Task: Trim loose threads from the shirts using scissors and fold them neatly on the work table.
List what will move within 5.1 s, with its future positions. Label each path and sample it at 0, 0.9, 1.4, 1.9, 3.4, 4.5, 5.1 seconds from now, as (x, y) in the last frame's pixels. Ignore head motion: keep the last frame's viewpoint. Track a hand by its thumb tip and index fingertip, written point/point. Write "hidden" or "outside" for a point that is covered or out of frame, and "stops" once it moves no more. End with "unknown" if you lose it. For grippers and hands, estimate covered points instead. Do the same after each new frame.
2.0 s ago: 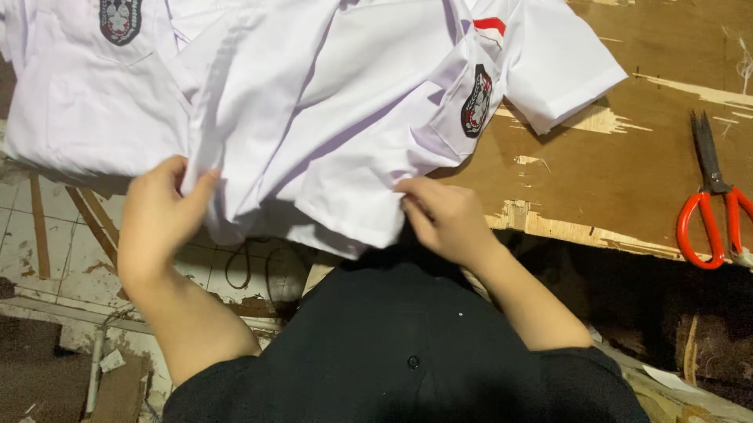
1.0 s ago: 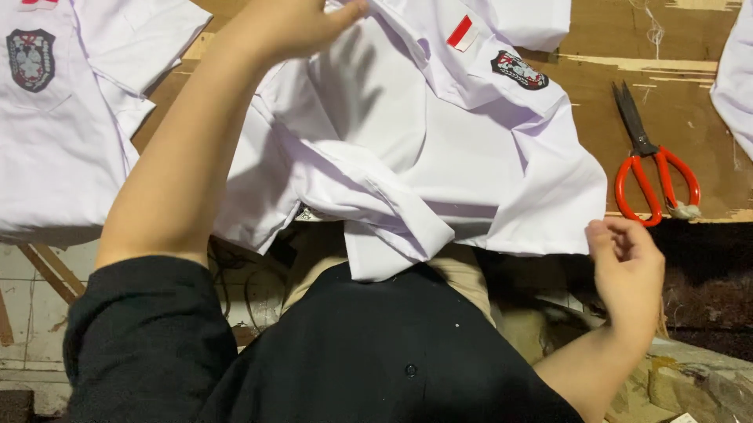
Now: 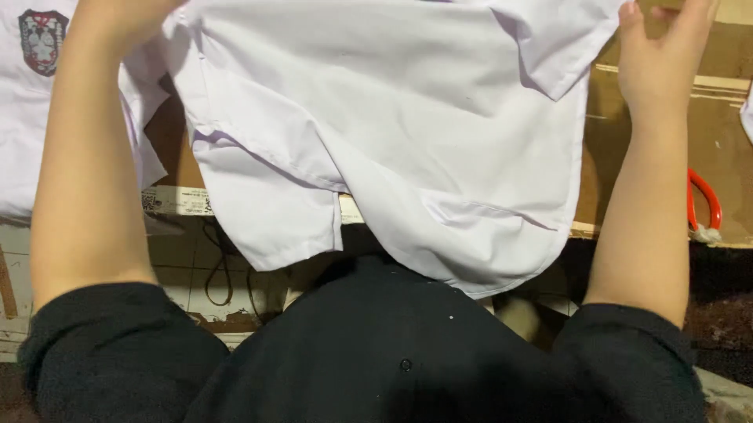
white short-sleeved uniform shirt: (394, 118) (384, 143) (381, 132) (379, 121) (405, 134) (399, 122) (401, 127)
right hand: (629, 17)/outside (535, 319)/(519, 310) (607, 151)/(590, 141) (560, 213)/(562, 217) (615, 232)/(633, 219) (617, 233)/(625, 227) (631, 209)/(635, 203)

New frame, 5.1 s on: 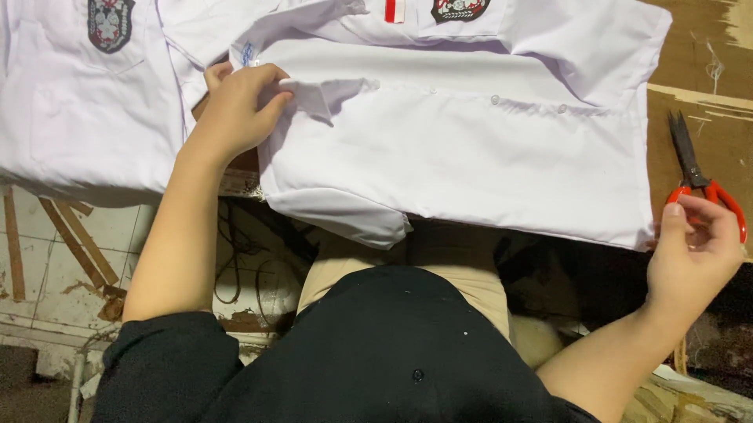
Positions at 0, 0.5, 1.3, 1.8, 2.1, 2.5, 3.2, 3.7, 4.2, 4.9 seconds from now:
white short-sleeved uniform shirt: (453, 112) (459, 98) (469, 110) (461, 107) (451, 90) (436, 92) (438, 86) (443, 79) (449, 79) (462, 69)
left hand: (285, 95)/(286, 95) (313, 26)/outside (297, 36)/(308, 21) outside outside outside outside (346, 36)/outside (314, 20)/(328, 31) (413, 175)/(412, 129)
right hand: (678, 207)/(682, 201) (652, 89)/(671, 83) (679, 95)/(680, 105) outside/(691, 24) (685, 19)/(687, 3) outside/(634, 5) outside (589, 92)/(585, 73) (657, 87)/(633, 74) (567, 163)/(573, 131)

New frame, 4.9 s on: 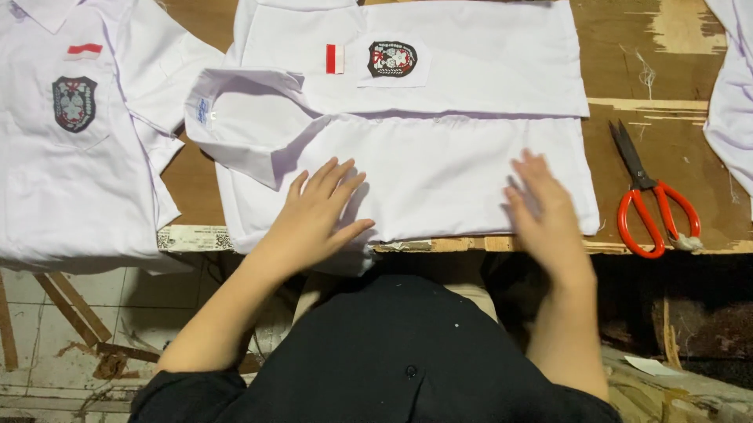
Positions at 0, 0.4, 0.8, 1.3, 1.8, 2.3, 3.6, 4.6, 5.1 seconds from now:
white short-sleeved uniform shirt: (394, 118) (394, 118) (394, 118) (394, 118) (382, 117) (387, 113) (396, 106) (407, 97) (410, 89)
red-handled scissors: (646, 189) (646, 189) (646, 189) (643, 191) (656, 179) (655, 140) (663, 121) (642, 86) (653, 25)
left hand: (366, 220)/(362, 177) (346, 183)/(331, 147) (337, 182)/(318, 147) (421, 206)/(421, 180) (494, 93)/(520, 85) (488, 87)/(510, 70) (559, 115)/(567, 104) (562, 54)/(568, 56) (565, 39)/(559, 32)
right hand: (507, 192)/(508, 162) (512, 157)/(528, 133) (467, 173)/(481, 142) (648, 202)/(663, 191) (643, 222)/(665, 207) (637, 174)/(657, 167) (667, 150)/(682, 158) (625, 147)/(643, 139) (640, 96)/(665, 85)

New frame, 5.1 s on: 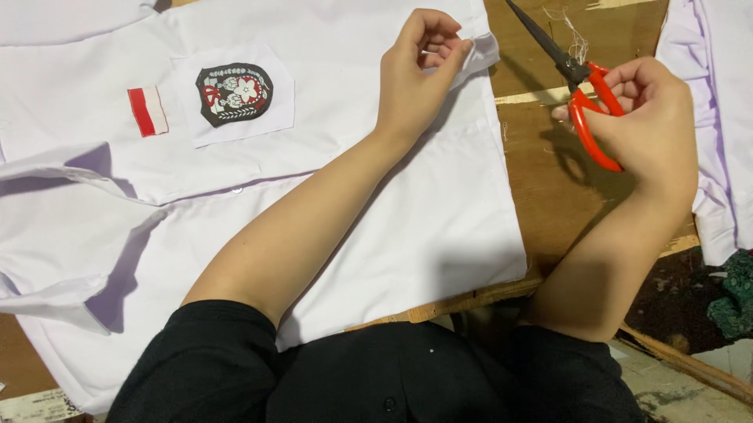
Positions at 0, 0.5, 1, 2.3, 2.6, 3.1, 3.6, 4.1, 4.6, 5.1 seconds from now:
red-handled scissors: (581, 82) (601, 64) (552, 73) (576, 103) (551, 101) (552, 96) (550, 98) (567, 95) (560, 99) (554, 100)
left hand: (466, 46)/(457, 37) (495, 92)/(500, 95) (490, 79)/(493, 87) (476, 49)/(472, 42) (471, 53)/(473, 42) (475, 50)/(467, 49) (473, 51)/(471, 42) (473, 50)/(470, 39) (472, 49)/(468, 42) (477, 51)/(475, 46)
right hand: (572, 104)/(602, 91) (568, 73)/(602, 72) (503, 95)/(537, 75) (548, 133)/(579, 112) (521, 134)/(563, 111) (519, 128)/(570, 107) (519, 126)/(564, 115) (534, 120)/(574, 112) (529, 127)/(572, 114) (523, 128)/(558, 120)

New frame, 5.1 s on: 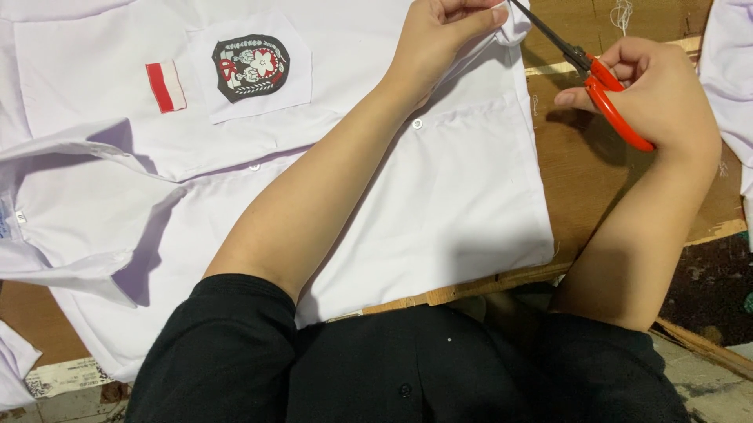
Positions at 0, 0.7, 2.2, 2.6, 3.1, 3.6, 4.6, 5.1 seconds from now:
red-handled scissors: (589, 68) (603, 68) (585, 70) (613, 62) (605, 72) (565, 114) (612, 95) (608, 73)
left hand: (505, 13)/(503, 8) (504, 11)/(503, 6) (505, 5)/(494, 18) (502, 3)/(491, 11) (482, 19)/(465, 23) (456, 77)/(451, 78) (515, 93)/(523, 70) (526, 28)/(519, 38)
right hand: (554, 100)/(593, 90) (569, 95)/(602, 83) (558, 95)/(599, 98) (580, 84)/(615, 80) (574, 97)/(606, 94) (563, 129)/(544, 144) (683, 58)/(572, 147) (666, 52)/(574, 129)

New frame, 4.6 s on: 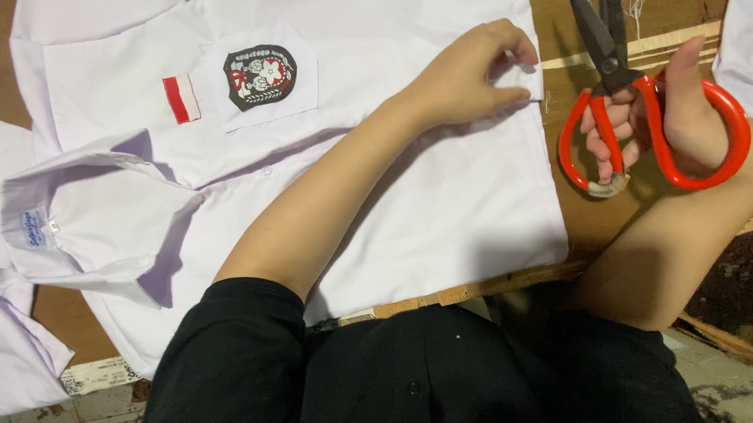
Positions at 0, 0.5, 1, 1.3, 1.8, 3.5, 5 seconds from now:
red-handled scissors: (624, 87) (618, 64) (597, 72) (582, 76) (558, 83) (624, 45) (647, 48)
left hand: (521, 89)/(528, 65) (528, 24)/(522, 33) outside/(520, 17) outside/(512, 13) outside/(496, 19) unknown
right hand: (695, 45)/(584, 141) (675, 40)/(584, 124) (638, 67)/(590, 133) (628, 60)/(564, 140) (582, 61)/(545, 127) (577, 47)/(629, 67) (538, 112)/(548, 113)

